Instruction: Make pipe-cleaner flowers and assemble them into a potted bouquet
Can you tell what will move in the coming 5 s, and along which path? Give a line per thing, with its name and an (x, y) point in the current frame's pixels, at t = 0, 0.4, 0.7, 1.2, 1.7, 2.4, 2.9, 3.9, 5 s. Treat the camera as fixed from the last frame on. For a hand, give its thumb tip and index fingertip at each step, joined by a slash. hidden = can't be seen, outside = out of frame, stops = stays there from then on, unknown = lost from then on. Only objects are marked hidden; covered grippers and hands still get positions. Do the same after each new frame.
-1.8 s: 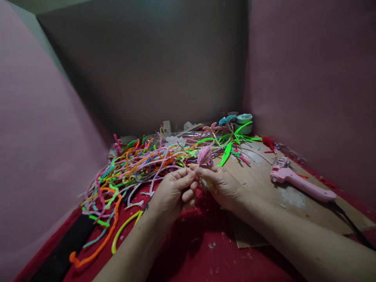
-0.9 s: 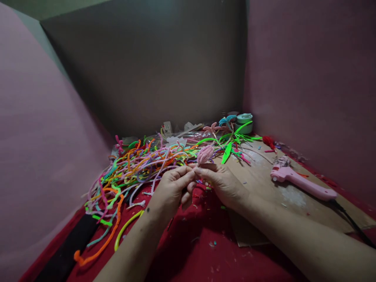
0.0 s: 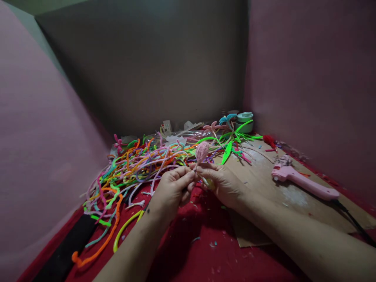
left hand: (197, 172)/(194, 182) (196, 170)/(197, 181) (197, 178)/(199, 183) (196, 172)/(194, 180) (199, 176)/(198, 183) (194, 175)/(196, 180) (196, 172)/(199, 174) (198, 172)/(194, 183) (193, 175)/(197, 180)

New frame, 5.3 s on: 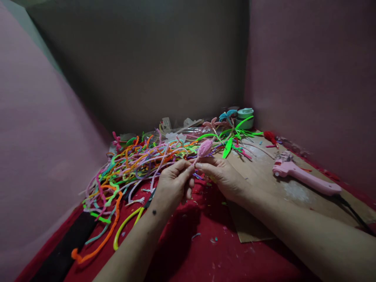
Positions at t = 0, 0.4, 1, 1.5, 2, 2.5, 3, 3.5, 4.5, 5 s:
left hand: (197, 167)/(195, 176) (197, 168)/(198, 174) (196, 174)/(199, 176) (195, 170)/(196, 174) (201, 170)/(200, 178) (197, 166)/(196, 175) (200, 169)/(202, 178) (196, 170)/(198, 175) (203, 174)/(200, 180) (199, 167)/(198, 176)
right hand: (198, 167)/(196, 171) (198, 168)/(198, 168) (197, 168)/(195, 165) (198, 166)/(194, 165) (199, 165)/(197, 164) (196, 168)/(190, 169) (198, 168)/(195, 168) (198, 166)/(195, 166) (199, 166)/(198, 164) (199, 166)/(193, 172)

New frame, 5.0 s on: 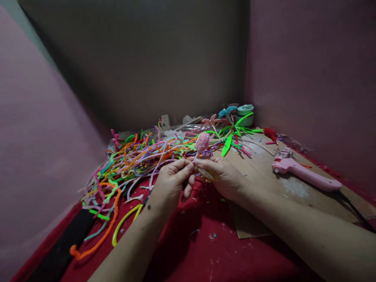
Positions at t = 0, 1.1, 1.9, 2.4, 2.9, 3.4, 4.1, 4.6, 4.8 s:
right hand: (197, 162)/(192, 168) (197, 163)/(195, 161) (197, 163)/(195, 164) (197, 163)/(196, 160) (196, 164)/(191, 161) (196, 163)/(193, 167) (196, 164)/(190, 161) stops

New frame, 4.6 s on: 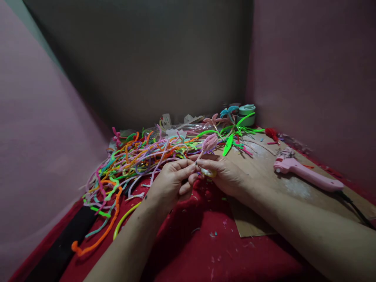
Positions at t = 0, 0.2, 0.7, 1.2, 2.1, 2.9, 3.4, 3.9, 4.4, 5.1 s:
pink pipe-cleaner tulip on wire stem: (209, 145) (208, 143) (211, 144) (204, 141) (198, 151) (201, 148) (198, 152) (205, 145) (210, 144) (209, 144)
left hand: (198, 165)/(196, 171) (197, 165)/(200, 170) (194, 169)/(197, 173) (199, 163)/(197, 172) (196, 167)/(195, 171) (193, 160)/(194, 169) (194, 166)/(193, 174) (182, 152)/(179, 171) (196, 165)/(194, 162) (173, 151)/(174, 164)
right hand: (199, 164)/(194, 161) (199, 163)/(194, 160) (198, 161)/(195, 159) (199, 161)/(192, 161) (192, 169)/(192, 175) (194, 168)/(192, 171) (192, 173)/(187, 172) (196, 164)/(191, 163) (199, 160)/(196, 160) (200, 159)/(195, 157)

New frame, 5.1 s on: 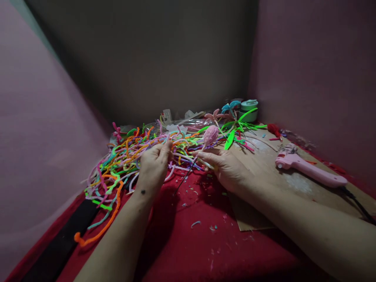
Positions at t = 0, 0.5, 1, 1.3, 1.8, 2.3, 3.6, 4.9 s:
pink pipe-cleaner tulip on wire stem: (210, 138) (213, 141) (210, 137) (209, 135) (212, 135) (208, 133) (213, 128) (215, 128)
left hand: (173, 145)/(174, 159) (194, 164)/(196, 164) (199, 159)/(200, 164) (200, 159)/(199, 165) (199, 161)/(200, 161) (199, 158)/(200, 162) (203, 159)/(201, 163) (195, 155)/(197, 161)

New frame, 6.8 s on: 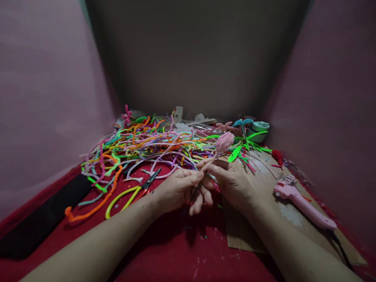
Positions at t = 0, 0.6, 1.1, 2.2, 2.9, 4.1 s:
pink pipe-cleaner tulip on wire stem: (223, 144) (200, 157) (194, 161) (190, 156) (198, 159) (192, 162)
left hand: (203, 173)/(210, 190) (205, 176)/(197, 183) (199, 177)/(194, 191) (199, 174)/(199, 173) (197, 177)/(201, 167) (197, 182)/(207, 172)
right hand: (209, 167)/(203, 172) (191, 185)/(190, 191) (193, 192)/(184, 197) (193, 187)/(187, 194) (193, 195)/(183, 203) (193, 200)/(181, 207)

